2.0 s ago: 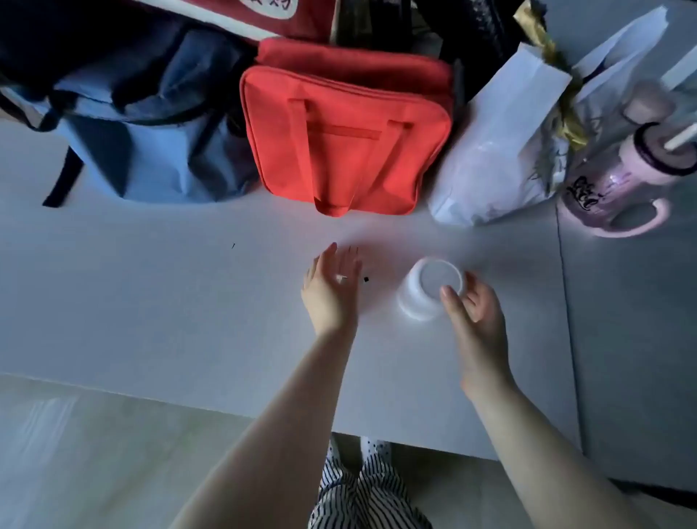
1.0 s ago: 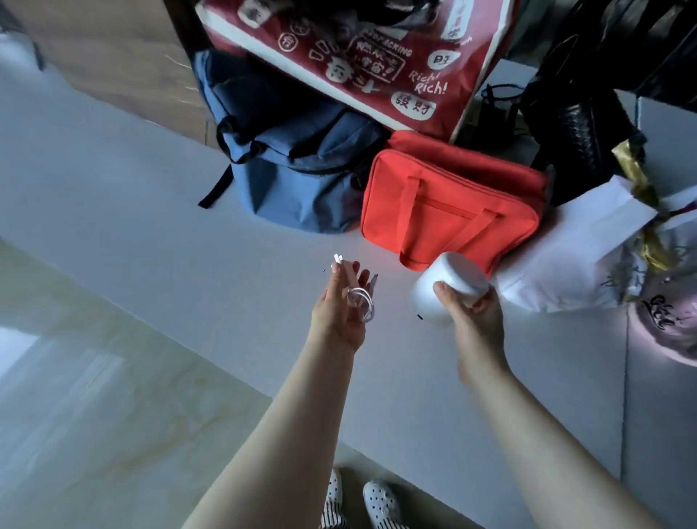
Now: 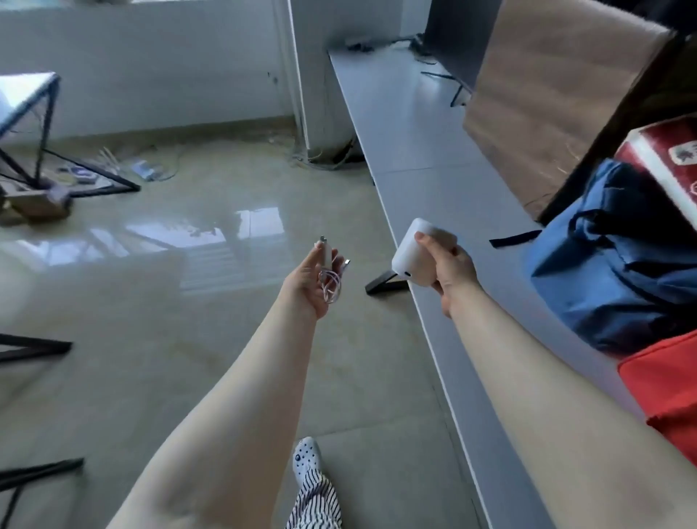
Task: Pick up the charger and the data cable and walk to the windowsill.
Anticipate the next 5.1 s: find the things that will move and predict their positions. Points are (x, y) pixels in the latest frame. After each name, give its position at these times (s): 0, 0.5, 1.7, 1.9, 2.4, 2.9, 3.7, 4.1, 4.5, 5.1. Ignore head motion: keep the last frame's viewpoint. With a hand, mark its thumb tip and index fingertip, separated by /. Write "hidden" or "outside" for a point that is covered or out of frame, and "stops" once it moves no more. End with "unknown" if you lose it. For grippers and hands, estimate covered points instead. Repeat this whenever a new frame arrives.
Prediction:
white charger with cable: (328, 275) (243, 216) (197, 105) (190, 95) (169, 61) (167, 41) (164, 11) (161, 1) outside outside
white cylindrical device: (421, 253) (299, 183) (231, 78) (221, 69) (194, 35) (191, 20) outside outside outside outside
left hand: (325, 243)/(334, 251) (240, 188)/(248, 197) (192, 88)/(197, 93) (186, 79)/(191, 84) (164, 43)/(172, 53) (162, 27)/(168, 34) (161, 0)/(163, 3) outside outside outside
right hand: (418, 234)/(429, 236) (298, 171)/(312, 176) (228, 73)/(240, 82) (217, 65)/(230, 75) (193, 31)/(206, 43) (190, 17)/(200, 28) outside/(193, 5) outside outside outside

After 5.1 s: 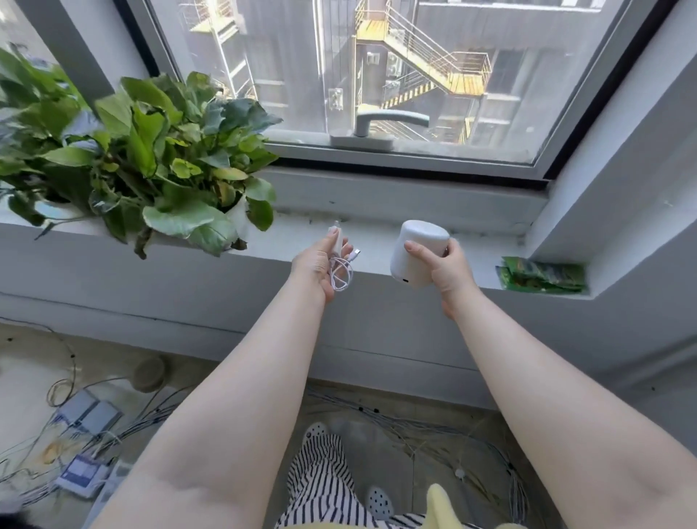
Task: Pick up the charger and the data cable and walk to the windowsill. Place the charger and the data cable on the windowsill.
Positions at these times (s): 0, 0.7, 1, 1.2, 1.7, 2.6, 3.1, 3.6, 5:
white charger with cable: (340, 262) (332, 230) (334, 227) (335, 227) (332, 225) (324, 218) (328, 214) (325, 214) (323, 204)
white cylindrical device: (418, 253) (399, 223) (398, 215) stops
left hand: (341, 230)/(344, 240) (335, 202)/(334, 205) (336, 200)/(334, 202) (337, 199)/(336, 202) (335, 199)/(326, 197) (300, 181)/(311, 180) (337, 200)/(319, 187) (331, 210)/(316, 192) (327, 202)/(312, 185)
right hand: (407, 244)/(425, 235) (390, 237)/(416, 214) (391, 232)/(430, 205) (376, 213)/(383, 210) (334, 220)/(329, 227) (337, 243)/(341, 231) (355, 213)/(355, 213) (351, 222)/(360, 217) (337, 197)/(339, 195)

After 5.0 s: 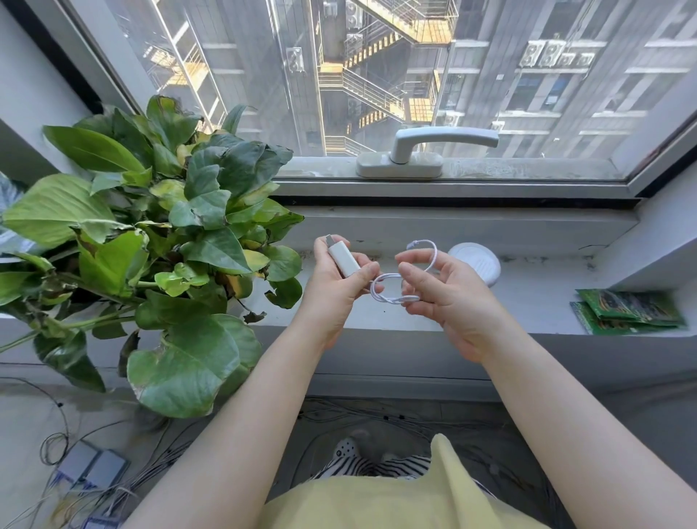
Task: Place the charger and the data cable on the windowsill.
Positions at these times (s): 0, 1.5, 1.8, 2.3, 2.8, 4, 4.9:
white charger with cable: (372, 275) (352, 267) (355, 273) (361, 271) (381, 253) (374, 270) (418, 255)
left hand: (374, 266)/(351, 246) (349, 249)/(324, 237) (333, 248)/(332, 240) (349, 243)/(352, 241) (373, 240)/(376, 231) (373, 267)/(364, 268) (423, 251)/(407, 237)
right hand: (397, 269)/(394, 261) (411, 262)/(423, 248) (421, 242)/(395, 252) (405, 286)/(389, 281) (403, 297)/(390, 297) (400, 266)/(397, 284) (476, 262)/(487, 230)

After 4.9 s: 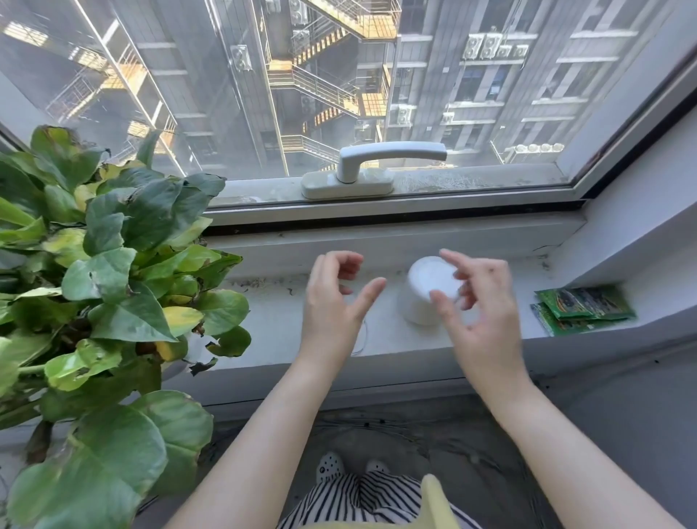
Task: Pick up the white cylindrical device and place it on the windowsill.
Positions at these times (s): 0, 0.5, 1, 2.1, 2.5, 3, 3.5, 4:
white cylindrical device: (430, 291) (433, 291) (432, 288) (409, 271) (406, 286) (398, 288) (397, 294) (397, 293)
left hand: (380, 277)/(362, 262) (435, 300)/(420, 261) (432, 282)/(418, 259) (373, 261)/(384, 269) (399, 263)/(405, 280) (391, 278)/(386, 285) (395, 281)/(390, 290) (392, 277)/(384, 287)
right hand: (435, 287)/(443, 251) (444, 293)/(435, 265) (445, 284)/(430, 256) (447, 263)/(410, 263) (429, 270)/(408, 268) (417, 274)/(400, 275) (415, 278)/(402, 283) (412, 274)/(399, 282)

